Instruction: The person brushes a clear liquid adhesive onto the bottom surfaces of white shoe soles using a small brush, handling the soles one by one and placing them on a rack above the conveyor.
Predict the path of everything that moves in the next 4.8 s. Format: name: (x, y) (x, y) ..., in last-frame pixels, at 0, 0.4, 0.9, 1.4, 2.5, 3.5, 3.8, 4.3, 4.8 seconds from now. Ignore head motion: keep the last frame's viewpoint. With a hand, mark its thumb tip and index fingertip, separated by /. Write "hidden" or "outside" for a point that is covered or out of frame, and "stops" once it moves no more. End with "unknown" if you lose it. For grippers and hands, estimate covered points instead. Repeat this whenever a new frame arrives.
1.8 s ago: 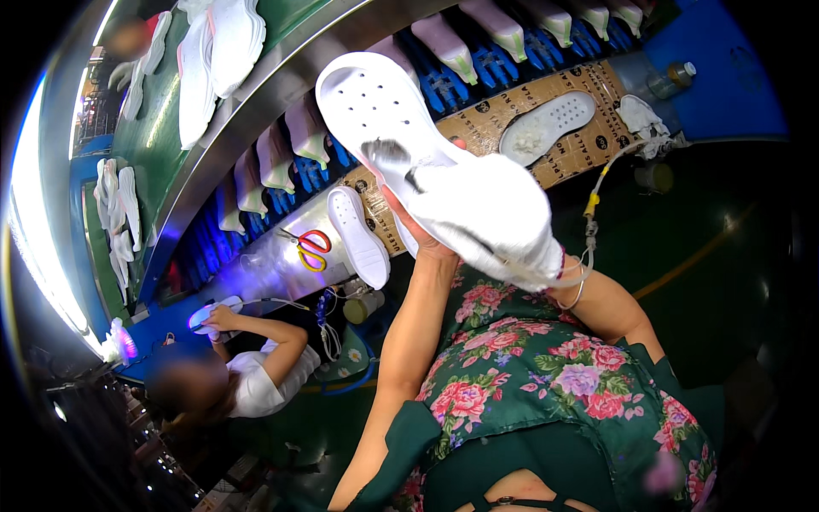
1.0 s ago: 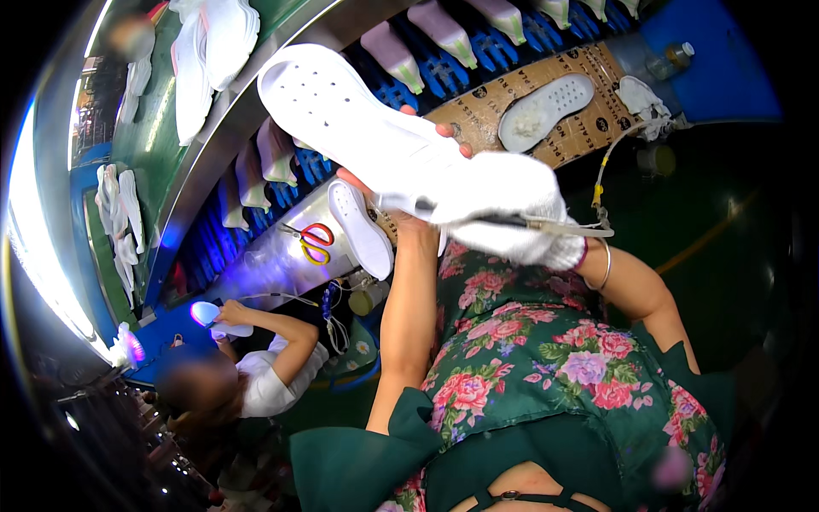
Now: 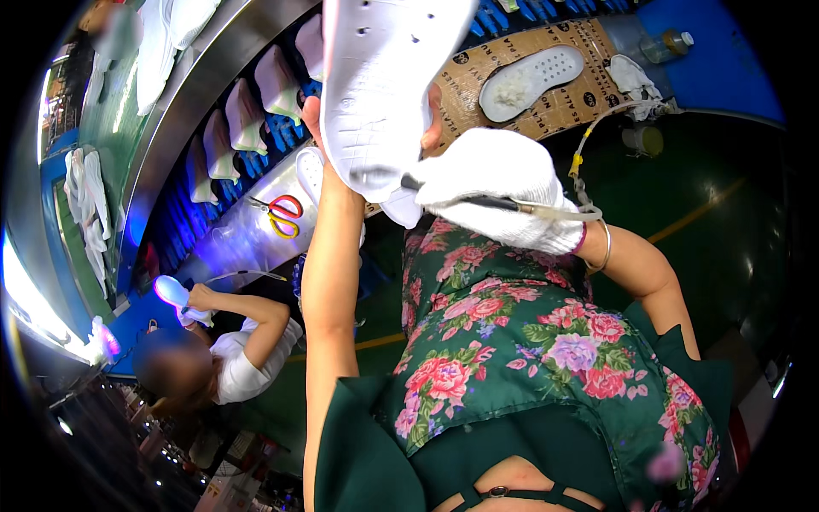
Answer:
small adhesive brush with feed tube: (435, 189) (432, 223) (432, 204) (433, 200) (570, 154) (491, 127) (510, 103) (379, 183) (350, 138)
white shoe sole: (381, 83) (404, 80) (386, 77) (390, 70) (388, 44) hidden hidden hidden hidden
white shoe sole: (154, 54) (154, 54) (154, 54) (154, 54) (154, 54) (148, 35) (237, 214) (413, 200) (367, 177)
left hand: (286, 104)/(414, 57) (301, 89)/(423, 59) (293, 86)/(419, 48) (316, 85)/(410, 53) (278, 161)/(407, 33) (164, 127)/(144, 117) (156, 272)/(148, 241) (352, 191)/(414, 163) (310, 192)/(361, 128)
right hand: (443, 211)/(426, 203) (448, 238)/(427, 231) (438, 226)/(428, 220) (439, 218)/(426, 212) (582, 171)/(586, 156) (509, 127)/(502, 115) (528, 106)/(521, 88) (392, 191)/(380, 173) (369, 163)/(345, 137)

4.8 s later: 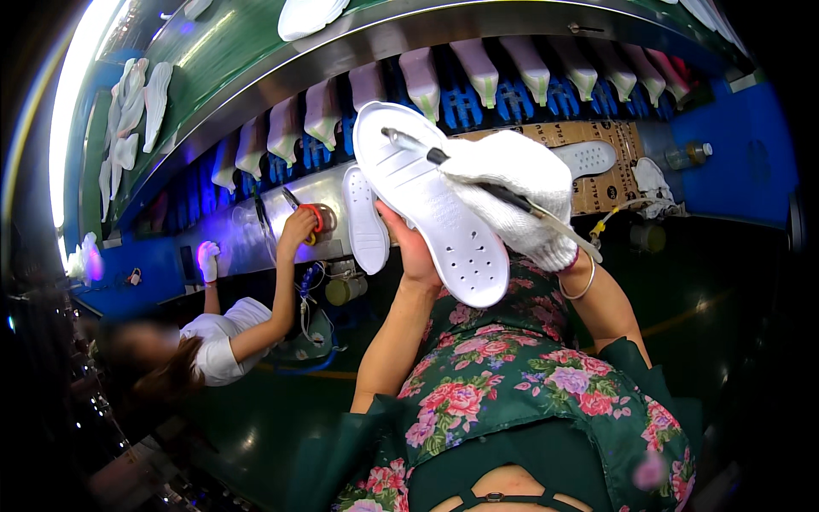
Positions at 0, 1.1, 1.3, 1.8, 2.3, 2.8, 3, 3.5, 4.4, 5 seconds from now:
small adhesive brush with feed tube: (454, 166) (438, 250) (445, 230) (449, 242) (455, 250) (449, 259) (462, 247) (517, 182) (519, 190) (495, 154)
white shoe sole: (430, 205) (397, 181) (388, 171) (366, 164) (413, 138) (466, 170) (471, 175) (468, 171) (480, 170) (463, 184)
left hand: (376, 200)/(432, 163) (347, 192)/(430, 158) (339, 183)/(437, 160) (322, 173)/(410, 153) (352, 124)/(457, 126) (444, 122)/(472, 149) (474, 134)/(475, 153) (454, 147)/(501, 164) (445, 195)/(483, 169) (447, 203)/(483, 171)
right hand: (460, 191)/(453, 164) (454, 261)/(443, 244) (448, 255)/(435, 243) (455, 261)/(444, 250) (452, 268)/(444, 256) (450, 281)/(442, 270) (463, 263)/(451, 256) (537, 188)/(533, 175) (525, 200)/(524, 191) (499, 194)/(486, 169)

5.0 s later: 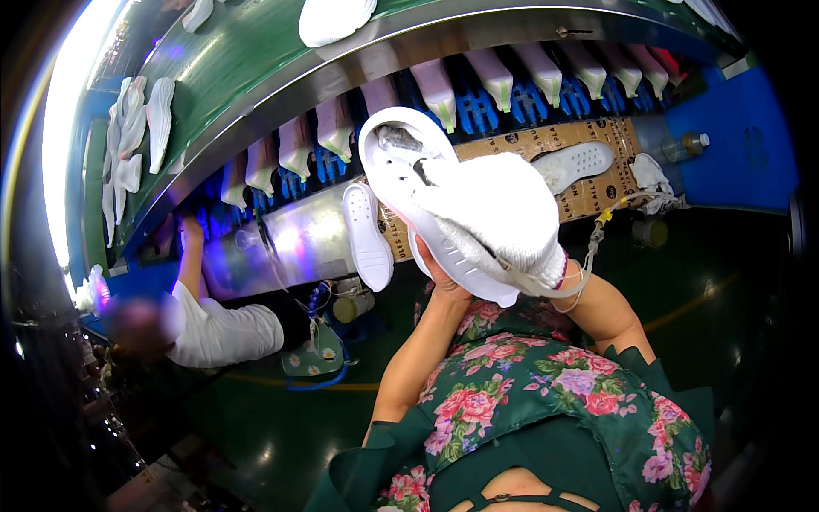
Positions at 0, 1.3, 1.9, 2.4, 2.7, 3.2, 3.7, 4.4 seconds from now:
small adhesive brush with feed tube: (435, 179) (431, 224) (444, 258) (460, 241) (462, 248) (463, 258) (464, 259) (555, 221)
white shoe sole: (429, 205) (406, 183) (401, 178) (402, 162) (414, 145) (467, 144) (467, 140) (471, 160)
left hand: (408, 229)/(450, 188) (384, 210)/(428, 165) (356, 204)/(441, 156) (353, 200)/(432, 147) (349, 184)/(453, 150) (371, 139)/(471, 126) (379, 124)/(483, 122) (392, 199)/(468, 150)
right hand: (446, 223)/(423, 199) (447, 244)/(434, 220) (455, 275)/(442, 258) (466, 269)/(453, 252) (465, 271)/(452, 263) (469, 283)/(456, 276) (472, 268)/(464, 258) (562, 231)/(563, 212)

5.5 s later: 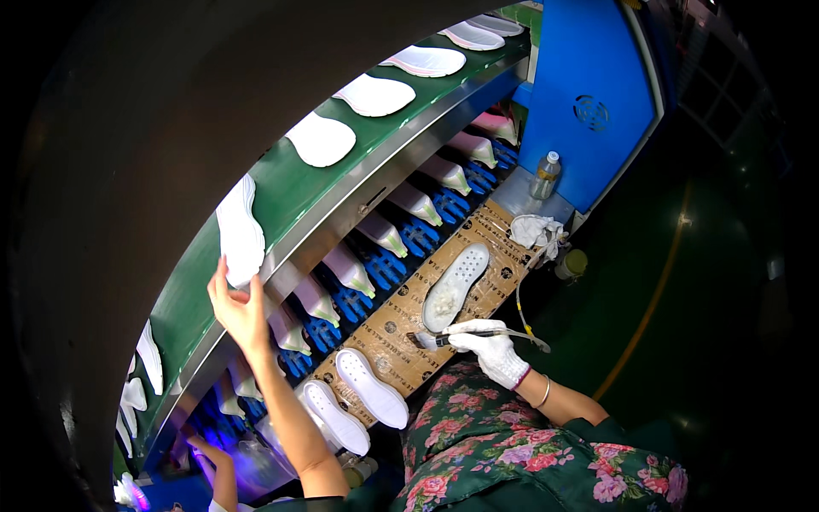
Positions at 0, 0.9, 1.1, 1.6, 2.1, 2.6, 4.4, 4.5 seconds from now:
small adhesive brush with feed tube: (450, 338) (353, 397) (355, 401) (342, 377) (351, 409) (352, 396) (372, 421) (371, 425)
white shoe sole: (239, 232) (395, 425) (400, 416) (359, 402) (360, 396) (335, 394) (344, 357) (347, 356)
left hand: (256, 278)/(237, 259) (339, 393)/(358, 377) (350, 419)/(399, 389) (327, 414)/(354, 370) (325, 409)/(355, 365) (300, 410)/(328, 363) (301, 341)/(347, 331) (307, 338)/(350, 332)
right hand: (454, 339)/(450, 330) (367, 401)/(359, 392) (364, 406)/(359, 398) (361, 392)/(336, 385) (368, 412)/(350, 411) (364, 405)/(348, 403) (385, 432)/(368, 432) (385, 431)/(367, 432)

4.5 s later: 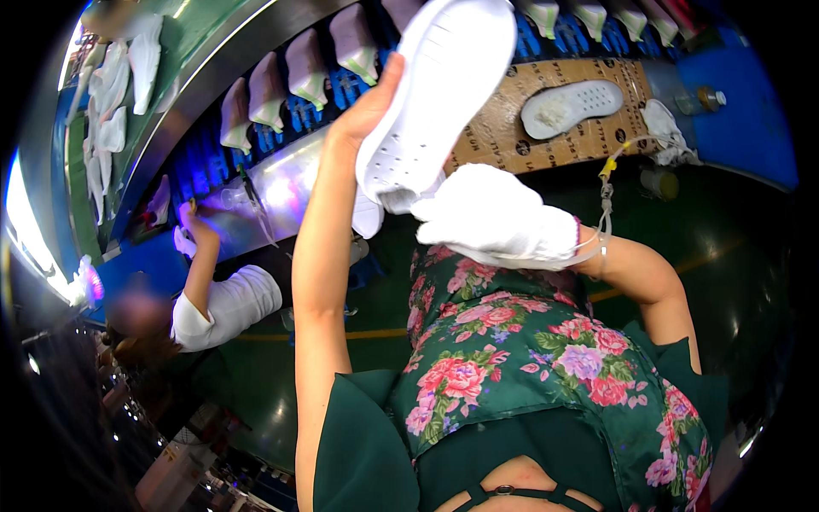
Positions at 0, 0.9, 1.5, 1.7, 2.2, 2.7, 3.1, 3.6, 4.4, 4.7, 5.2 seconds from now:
small adhesive brush with feed tube: (433, 211) (489, 152) (463, 98) (459, 88) (437, 124) (469, 115) (453, 144) (448, 201) (462, 171) (453, 224) (456, 193)
white shoe sole: (435, 100) (433, 139) (430, 129) (438, 125) (420, 98) (411, 89) (391, 77) (391, 74) (438, 69) (452, 74) (434, 54)
left hand: (385, 55)/(441, 76) (411, 138)/(446, 126) (388, 154)/(439, 109) (414, 153)/(460, 112) (405, 135)/(455, 101) (369, 124)/(426, 74) (346, 116)/(429, 65) (328, 121)/(434, 57) (323, 73)/(463, 57) (333, 60)/(473, 52) (334, 57)/(457, 47)
right hand: (444, 227)/(425, 220) (496, 166)/(489, 154) (482, 144)/(467, 110) (467, 155)/(451, 105) (466, 153)/(465, 108) (467, 161)/(461, 132) (459, 183)/(448, 151) (456, 213)/(441, 194) (471, 201)/(461, 188) (464, 243)/(450, 232) (460, 209)/(458, 194)

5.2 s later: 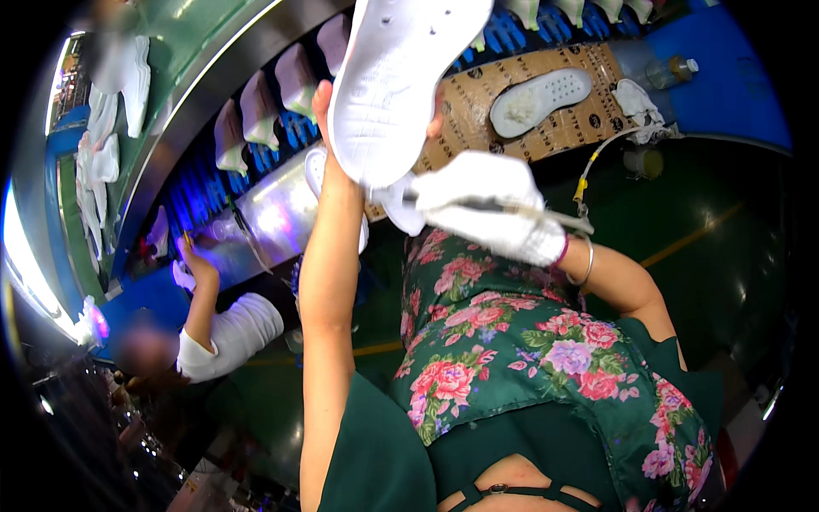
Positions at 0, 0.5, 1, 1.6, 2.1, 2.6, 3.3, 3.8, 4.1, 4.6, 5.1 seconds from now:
small adhesive brush with feed tube: (433, 198) (478, 132) (528, 132) (499, 118) (428, 145) (414, 148) (387, 190) (390, 149) (381, 182) (384, 239) (401, 211)
white shoe sole: (394, 70) (413, 99) hidden hidden hidden hidden hidden hidden hidden hidden hidden
white shoe sole: (134, 83) (134, 83) (134, 83) (132, 109) (362, 225) (409, 195) (401, 189) (380, 175) (344, 169) (307, 160) (315, 130)
left hand: (303, 85)/(418, 59) (331, 139)/(420, 92) outside (141, 151)/(132, 145) (278, 168)/(286, 145) (350, 196)/(450, 169) (347, 190)/(412, 140) (313, 193)/(378, 135) (293, 195)/(372, 134) (268, 189)/(351, 141) (256, 158)/(344, 99)
right hand: (439, 214)/(434, 200) (495, 141)/(489, 114) (536, 140)/(537, 127) (511, 118)/(504, 104) (453, 137)/(442, 118) (432, 160)/(421, 136) (415, 197)/(394, 184) (418, 180)/(392, 165) (404, 219)/(381, 207) (393, 255)/(372, 248) (408, 236)/(387, 232)

